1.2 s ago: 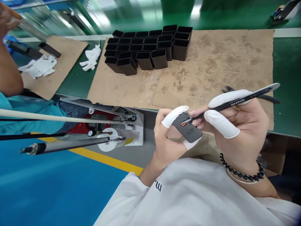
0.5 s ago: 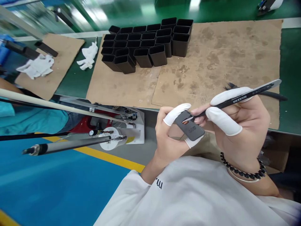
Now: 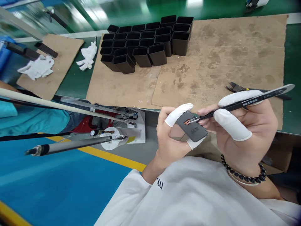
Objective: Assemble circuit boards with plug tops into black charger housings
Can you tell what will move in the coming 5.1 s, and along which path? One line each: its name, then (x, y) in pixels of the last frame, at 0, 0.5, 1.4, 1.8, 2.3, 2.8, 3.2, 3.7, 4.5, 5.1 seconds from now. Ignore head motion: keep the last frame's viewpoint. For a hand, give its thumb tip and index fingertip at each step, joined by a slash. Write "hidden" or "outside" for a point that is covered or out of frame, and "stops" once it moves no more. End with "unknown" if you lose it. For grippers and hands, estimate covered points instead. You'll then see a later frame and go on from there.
black charger housing with plug top: (189, 128) (192, 128) (194, 129) (194, 130) (193, 127) (195, 127) (195, 127) (195, 127) (193, 128) (189, 128)
black tweezers: (242, 104) (248, 102) (255, 105) (255, 108) (244, 112) (257, 120) (258, 120) (266, 128) (267, 128) (256, 133)
left hand: (215, 136)/(194, 107) (221, 138)/(198, 108) (209, 130)/(197, 108) (210, 132)/(198, 109) (207, 128)/(195, 107) (208, 125)/(197, 106) (206, 125)/(197, 106) (203, 124)/(195, 106) (206, 126)/(193, 107) (199, 126)/(188, 106)
right hand: (210, 109)/(227, 103) (211, 112)/(228, 104) (204, 117)/(223, 106) (204, 119)/(222, 108) (207, 118)/(224, 109) (208, 122)/(229, 115) (208, 122)/(229, 114) (206, 124)/(220, 119) (207, 124)/(225, 119) (205, 127)/(228, 121)

